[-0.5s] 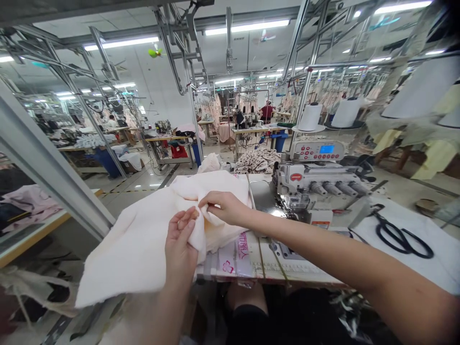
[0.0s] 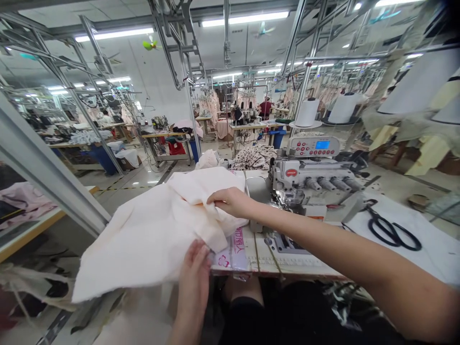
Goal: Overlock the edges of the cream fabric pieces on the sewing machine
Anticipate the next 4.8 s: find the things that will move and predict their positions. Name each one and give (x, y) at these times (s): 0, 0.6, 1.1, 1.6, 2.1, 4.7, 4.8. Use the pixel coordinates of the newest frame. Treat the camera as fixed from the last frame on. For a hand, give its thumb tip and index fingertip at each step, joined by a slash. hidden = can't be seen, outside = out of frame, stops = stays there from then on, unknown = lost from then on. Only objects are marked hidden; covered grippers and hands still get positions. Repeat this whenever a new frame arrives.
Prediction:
cream fabric piece: (165, 225) (170, 224) (173, 228) (173, 224) (169, 225) (250, 247) (240, 246)
left hand: (207, 246)/(199, 238) (204, 240)/(202, 242) (230, 244)/(223, 245) unknown
right hand: (216, 203)/(206, 205) (222, 207)/(212, 210) (224, 198)/(221, 199) (237, 200)/(232, 203) (205, 220)/(205, 218) (306, 273)/(302, 270) (301, 294)/(289, 283)

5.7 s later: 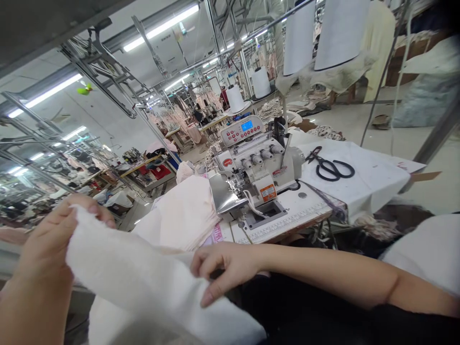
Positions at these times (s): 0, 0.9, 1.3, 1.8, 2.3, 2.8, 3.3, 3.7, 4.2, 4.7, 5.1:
cream fabric piece: (147, 287) (174, 265) (169, 244) (225, 236) (231, 235) (230, 233) (227, 231) (223, 227) (215, 223) (210, 213) (218, 214)
left hand: (102, 201)/(101, 218) (126, 210)/(126, 211) (139, 172)/(138, 175) (237, 197)/(237, 198) (236, 195)/(234, 192) (233, 191)/(230, 189) (222, 215)/(211, 198) (217, 210)/(215, 210) (209, 197)/(206, 195) unknown
right hand: (208, 310)/(210, 298) (224, 250)/(233, 251) (205, 243)/(206, 231) (259, 236)/(256, 232) (244, 196)/(245, 197) (245, 189)/(245, 189) (253, 236)/(266, 234) (257, 241)/(263, 243) (251, 234)/(262, 238) (248, 226)/(249, 227) (246, 217)/(246, 221)

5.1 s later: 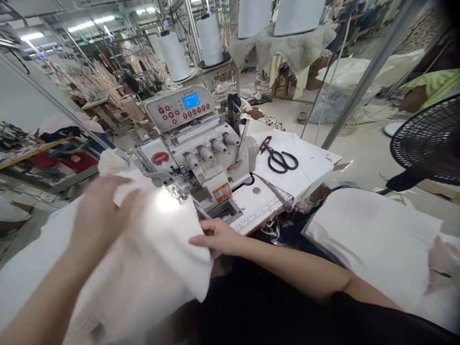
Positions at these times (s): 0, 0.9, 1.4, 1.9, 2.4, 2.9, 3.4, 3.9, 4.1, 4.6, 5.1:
cream fabric piece: (144, 249) (132, 236) (133, 226) (132, 220) (137, 216) (147, 213) (142, 218) (141, 218) (142, 219) (126, 209) (110, 203)
left hand: (142, 192)/(134, 184) (178, 224)/(188, 208) (181, 227)/(189, 206) (179, 225)/(188, 205) (178, 222)/(189, 205) (193, 248)/(196, 235) (185, 256)/(195, 246) (187, 257)/(195, 251) (187, 256)/(190, 253) (158, 238)/(175, 216) (159, 199)/(165, 199)
right hand: (190, 245)/(193, 243) (182, 243)/(196, 240) (184, 238)/(196, 237) (183, 243)/(203, 239) (188, 241)/(203, 242) (207, 242)/(201, 246) (201, 252)/(196, 253) (198, 250)/(192, 246) (197, 251)/(193, 251) (195, 226)/(192, 229) (209, 218)/(204, 217)

